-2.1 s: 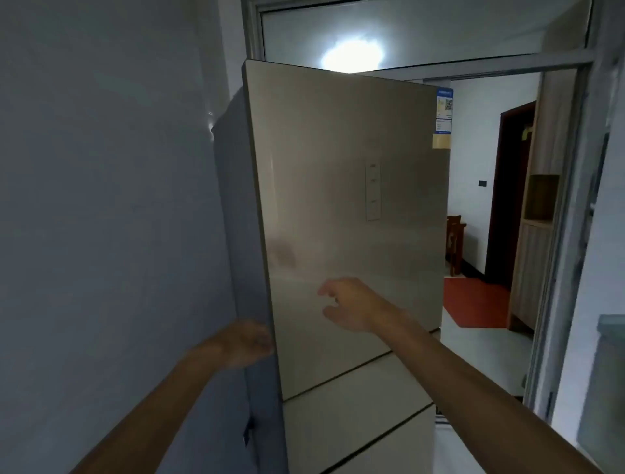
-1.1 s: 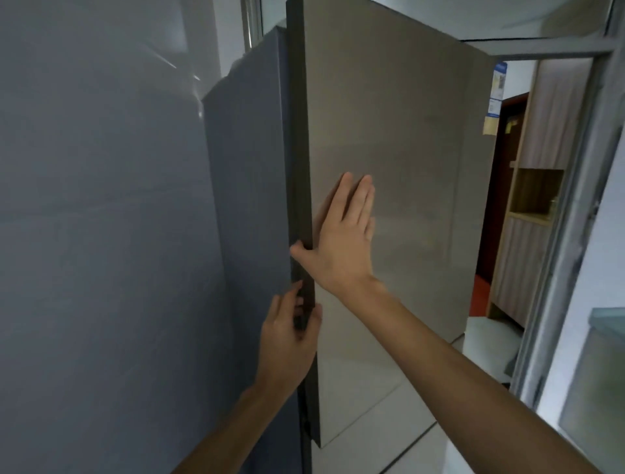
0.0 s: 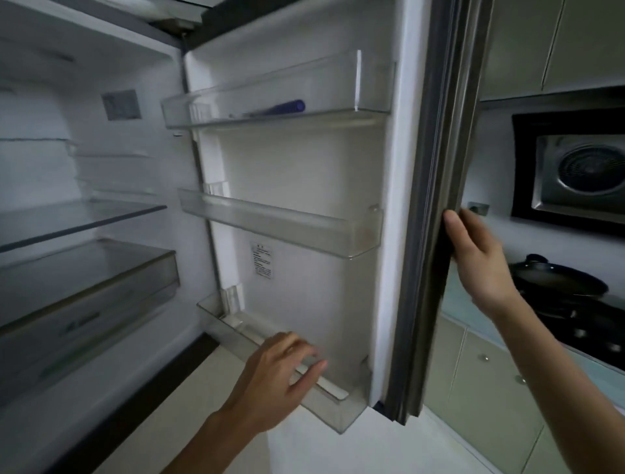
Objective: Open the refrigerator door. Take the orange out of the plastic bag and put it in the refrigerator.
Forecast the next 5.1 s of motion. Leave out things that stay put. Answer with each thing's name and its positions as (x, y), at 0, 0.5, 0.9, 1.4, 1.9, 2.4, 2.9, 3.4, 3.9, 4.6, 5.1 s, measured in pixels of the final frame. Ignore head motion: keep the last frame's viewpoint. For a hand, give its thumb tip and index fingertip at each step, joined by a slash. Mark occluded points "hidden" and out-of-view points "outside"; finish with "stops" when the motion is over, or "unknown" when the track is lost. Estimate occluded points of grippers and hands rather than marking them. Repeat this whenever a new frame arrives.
beige refrigerator door: (317, 205) (311, 185) (306, 187) (409, 269) stops
left hand: (323, 361)/(319, 358) (368, 328)/(370, 322) (375, 325)/(380, 300) (414, 310)/(420, 297) (565, 387)/(570, 384) outside outside outside outside outside outside
right hand: (447, 213)/(438, 210) (444, 213)/(443, 213) (422, 231)/(422, 231) (495, 315)/(490, 311) outside outside outside outside outside outside outside

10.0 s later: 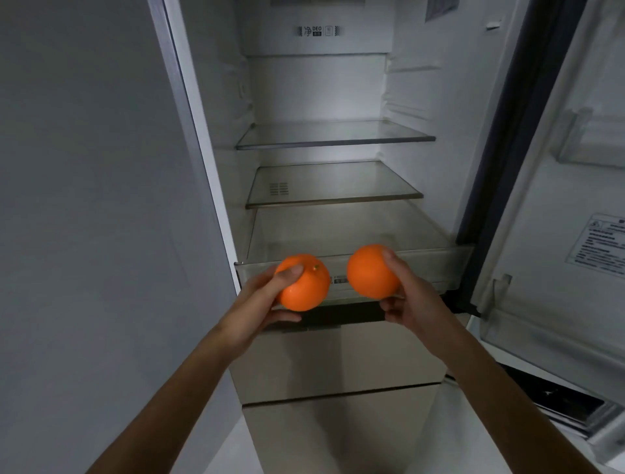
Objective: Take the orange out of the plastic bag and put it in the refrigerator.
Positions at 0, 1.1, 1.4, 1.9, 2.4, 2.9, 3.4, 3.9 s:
clear refrigerator drawer: (350, 252) (337, 250) stops
orange: (304, 282) (285, 240) (285, 235) (277, 233) stops
orange: (373, 272) (313, 232) (308, 232) stops
left hand: (296, 272)/(299, 264) (277, 236)/(286, 220) (282, 239)/(288, 218) (301, 219)/(301, 218) (300, 276)/(297, 237) (301, 266)/(295, 238) (302, 276)/(316, 256) (390, 397)/(409, 387)
right hand: (383, 259)/(377, 273) (314, 240)/(317, 217) (313, 240)/(314, 209) (324, 221)/(322, 215) (362, 275)/(355, 227) (363, 276)/(353, 240) (369, 298)/(370, 266) outside/(494, 461)

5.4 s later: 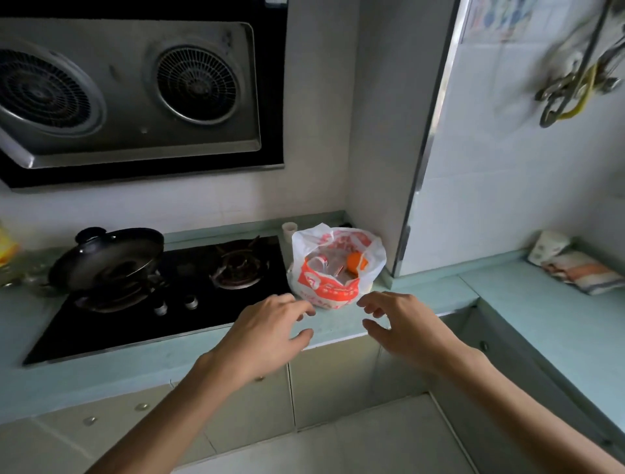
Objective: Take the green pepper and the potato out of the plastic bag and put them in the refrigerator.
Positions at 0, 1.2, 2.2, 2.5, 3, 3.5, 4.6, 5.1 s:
orange: hidden (307, 253) (307, 258) (305, 263) (303, 259) (307, 258) (324, 248) (307, 326)
orange: (356, 262) (353, 244) (346, 241) (346, 247) (346, 241) (349, 249) (369, 252) (381, 306)
left hand: (317, 325)/(318, 307) (348, 276)/(350, 271) (309, 263)/(313, 250) (313, 257)/(311, 256) (299, 265)/(305, 261) (320, 253)/(313, 262) (311, 248)/(322, 250) (303, 323)/(305, 314)
right hand: (364, 320)/(357, 300) (354, 263)/(347, 254) (339, 254)/(343, 242) (340, 260)/(343, 248) (340, 251)/(345, 238) (341, 259)/(348, 246) (359, 259)/(366, 235) (377, 293)/(370, 282)

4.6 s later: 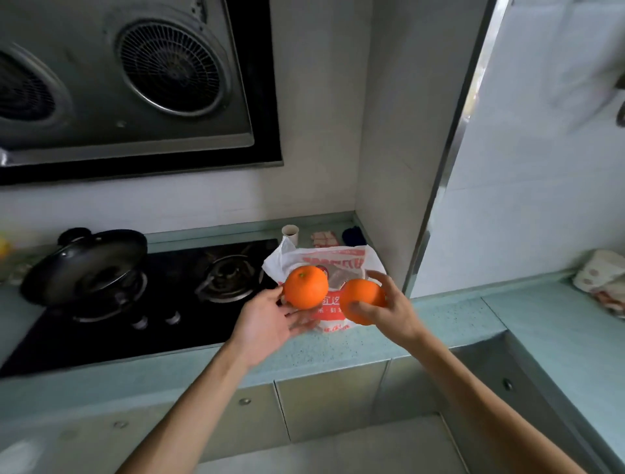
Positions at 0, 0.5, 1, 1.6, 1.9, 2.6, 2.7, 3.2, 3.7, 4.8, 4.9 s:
orange: (306, 286) (249, 438) hidden hidden hidden hidden hidden hidden hidden hidden hidden
orange: (361, 300) (350, 414) outside hidden hidden hidden hidden hidden hidden hidden hidden
left hand: (288, 288)/(305, 286) (234, 445)/(254, 409) unknown
right hand: (348, 305)/(361, 272) (350, 406)/(346, 372) outside unknown

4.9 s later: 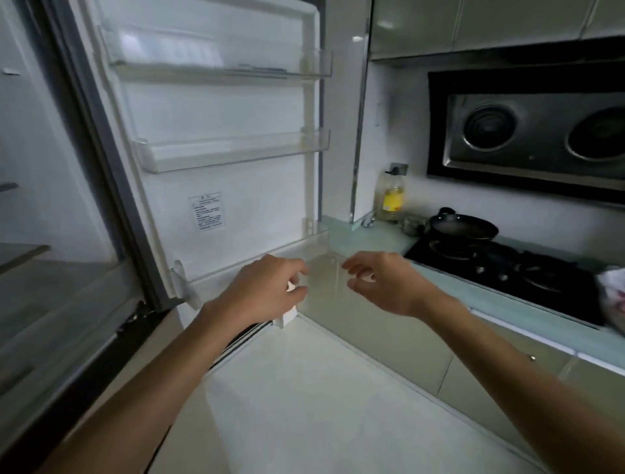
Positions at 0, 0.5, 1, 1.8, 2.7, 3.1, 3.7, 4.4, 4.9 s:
white and red plastic bag: (613, 298) (613, 298) (613, 298) (613, 298) outside outside outside stops
left hand: (308, 286)/(311, 273) (554, 298)/(554, 281) outside outside outside outside outside outside outside
right hand: (351, 281)/(344, 268) (624, 310)/(608, 291) outside outside outside outside outside outside outside

